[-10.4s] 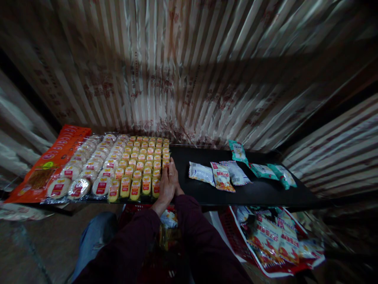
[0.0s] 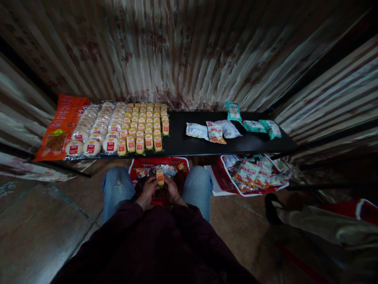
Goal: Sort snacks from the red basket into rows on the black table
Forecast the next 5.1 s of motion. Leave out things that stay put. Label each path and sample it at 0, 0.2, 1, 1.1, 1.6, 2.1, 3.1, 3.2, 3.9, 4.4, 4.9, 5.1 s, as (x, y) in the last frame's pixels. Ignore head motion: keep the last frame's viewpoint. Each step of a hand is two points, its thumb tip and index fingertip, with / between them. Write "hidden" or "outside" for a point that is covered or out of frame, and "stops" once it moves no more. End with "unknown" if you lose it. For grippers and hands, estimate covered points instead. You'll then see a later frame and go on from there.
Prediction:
small yellow cake packet with red label: (160, 177) (159, 176) (157, 174) (156, 175) (156, 175) (160, 174) (171, 168) (173, 167) (176, 152) (172, 138) (168, 135) (167, 134)
left hand: (159, 178)/(157, 178) (159, 179)/(157, 177) (161, 180)/(159, 179) (161, 181)/(160, 180) (158, 181)/(158, 178) (162, 178)/(162, 176) (167, 177)/(168, 169) (168, 177)/(169, 170) (171, 164)/(175, 157) (172, 152)/(174, 143) (172, 147)/(175, 142) (174, 146)/(175, 141)
right hand: (163, 178)/(161, 177) (163, 179)/(162, 177) (163, 180)/(161, 178) (163, 180)/(161, 178) (162, 180)/(160, 178) (167, 176)/(165, 175) (175, 171)/(171, 171) (176, 171)/(173, 171) (177, 159)/(176, 155) (173, 144)/(173, 141) (169, 141)/(169, 138) (169, 140)/(168, 138)

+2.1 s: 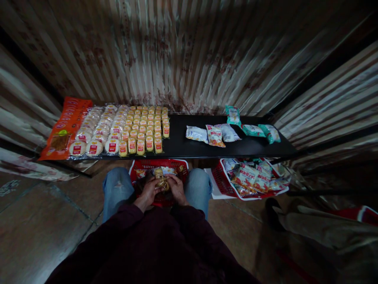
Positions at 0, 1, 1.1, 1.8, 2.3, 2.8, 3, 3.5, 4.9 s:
small yellow cake packet with red label: (159, 175) (170, 169) (172, 168) (175, 154) (172, 141) (167, 138) (167, 137) (166, 135) (166, 130)
left hand: (161, 179)/(161, 177) (166, 178)/(167, 170) (167, 178)/(168, 171) (170, 165)/(175, 158) (172, 154)/(174, 145) (172, 148)/(174, 144) (173, 148)/(175, 143) (170, 146)/(172, 138) (172, 145)/(172, 136)
right hand: (167, 177)/(164, 176) (174, 173)/(171, 172) (175, 172)/(172, 172) (176, 161)/(176, 157) (173, 146)/(173, 143) (169, 143)/(169, 139) (169, 142)/(168, 139) (170, 143)/(169, 139) (176, 122)/(172, 121)

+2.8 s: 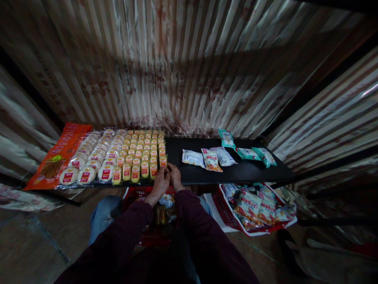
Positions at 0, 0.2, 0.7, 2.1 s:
small yellow cake packet with red label: (163, 163) (162, 162) (162, 160) (162, 154)
left hand: (167, 176)/(170, 170) (168, 175)/(170, 169) (166, 172)/(167, 164) (167, 171)/(168, 161)
right hand: (165, 168)/(164, 165) (165, 168)/(164, 165) (166, 168)/(165, 164) (172, 148)/(168, 145)

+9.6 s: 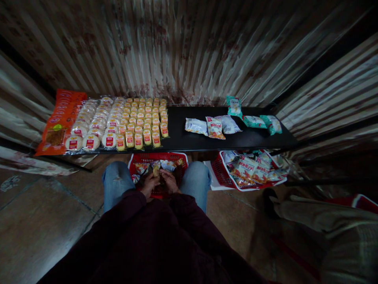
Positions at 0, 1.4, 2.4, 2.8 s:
small yellow cake packet with red label: (156, 171) (160, 170) (171, 160) (172, 142)
left hand: (160, 178)/(159, 174) (157, 179)/(157, 173) (167, 168)/(169, 160) (167, 152)/(170, 146)
right hand: (162, 174)/(161, 171) (159, 175)/(159, 173) (173, 164)/(173, 160) (175, 146)/(175, 142)

